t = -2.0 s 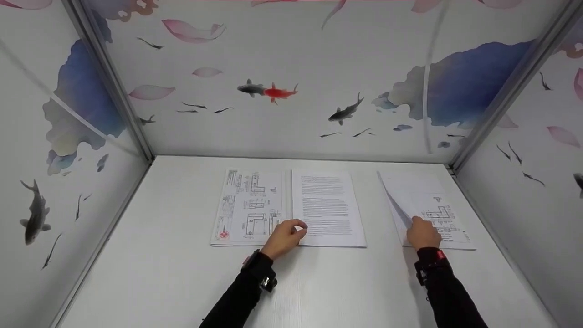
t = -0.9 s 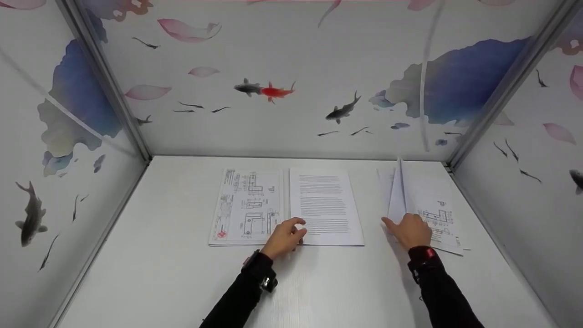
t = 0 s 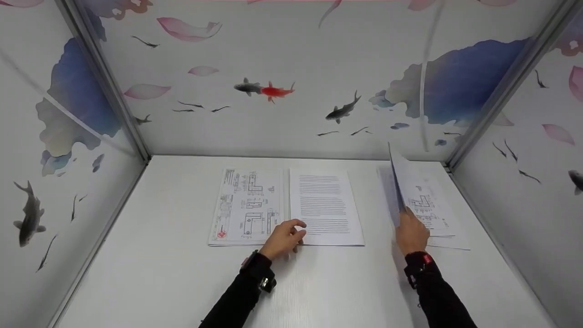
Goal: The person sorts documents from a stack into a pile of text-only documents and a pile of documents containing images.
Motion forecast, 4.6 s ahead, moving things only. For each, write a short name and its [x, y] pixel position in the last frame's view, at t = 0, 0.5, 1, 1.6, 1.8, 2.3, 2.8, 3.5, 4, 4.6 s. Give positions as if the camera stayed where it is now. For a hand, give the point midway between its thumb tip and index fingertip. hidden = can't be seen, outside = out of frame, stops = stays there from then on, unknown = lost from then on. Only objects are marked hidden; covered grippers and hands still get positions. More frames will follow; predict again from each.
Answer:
sheets with technical drawing: [417, 194] [371, 176] [318, 175] [287, 176] [298, 177] [302, 187] [304, 192] [286, 188] [259, 186] [251, 202]
left hand: [310, 230] [312, 228] [318, 210] [303, 199] [293, 192] [283, 191] [282, 196] [257, 204] [234, 205] [226, 215]
right hand: [405, 218] [377, 209] [339, 214] [309, 227] [305, 233] [333, 199] [337, 194] [315, 203] [297, 215] [287, 229]

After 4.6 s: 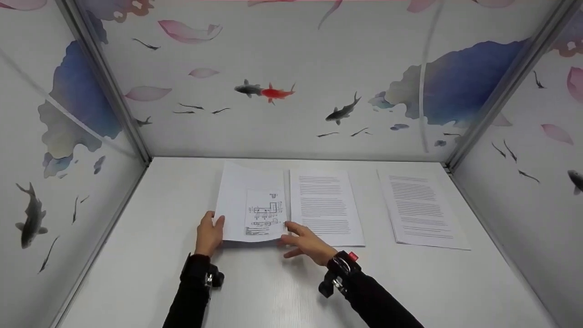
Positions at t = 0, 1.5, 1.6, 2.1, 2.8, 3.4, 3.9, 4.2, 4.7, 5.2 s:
sheets of printed text: [421, 208] [421, 208] [421, 208] [421, 208] [421, 206] [423, 206] [435, 211] [434, 212] [413, 198] [374, 177]
left hand: [226, 216] [220, 224] [225, 223] [250, 219] [278, 222] [279, 224] [278, 225] [280, 225] [288, 225] [309, 223]
right hand: [287, 230] [360, 211] [371, 211] [401, 226] [408, 224] [418, 220] [408, 226] [415, 226] [401, 214] [381, 209]

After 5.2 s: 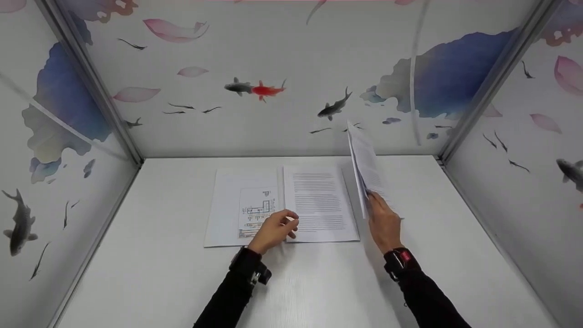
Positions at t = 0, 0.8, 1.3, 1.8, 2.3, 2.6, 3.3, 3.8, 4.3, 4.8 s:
sheets of printed text: [366, 171] [300, 183] [298, 180] [300, 184] [299, 184] [305, 183] [315, 175] [321, 195] [319, 202] [320, 202]
left hand: [304, 220] [305, 195] [295, 196] [276, 192] [272, 189] [282, 190] [291, 204] [300, 219] [296, 223] [295, 228]
right hand: [374, 203] [315, 217] [304, 225] [342, 192] [338, 192] [343, 193] [347, 197] [355, 205] [355, 210] [357, 217]

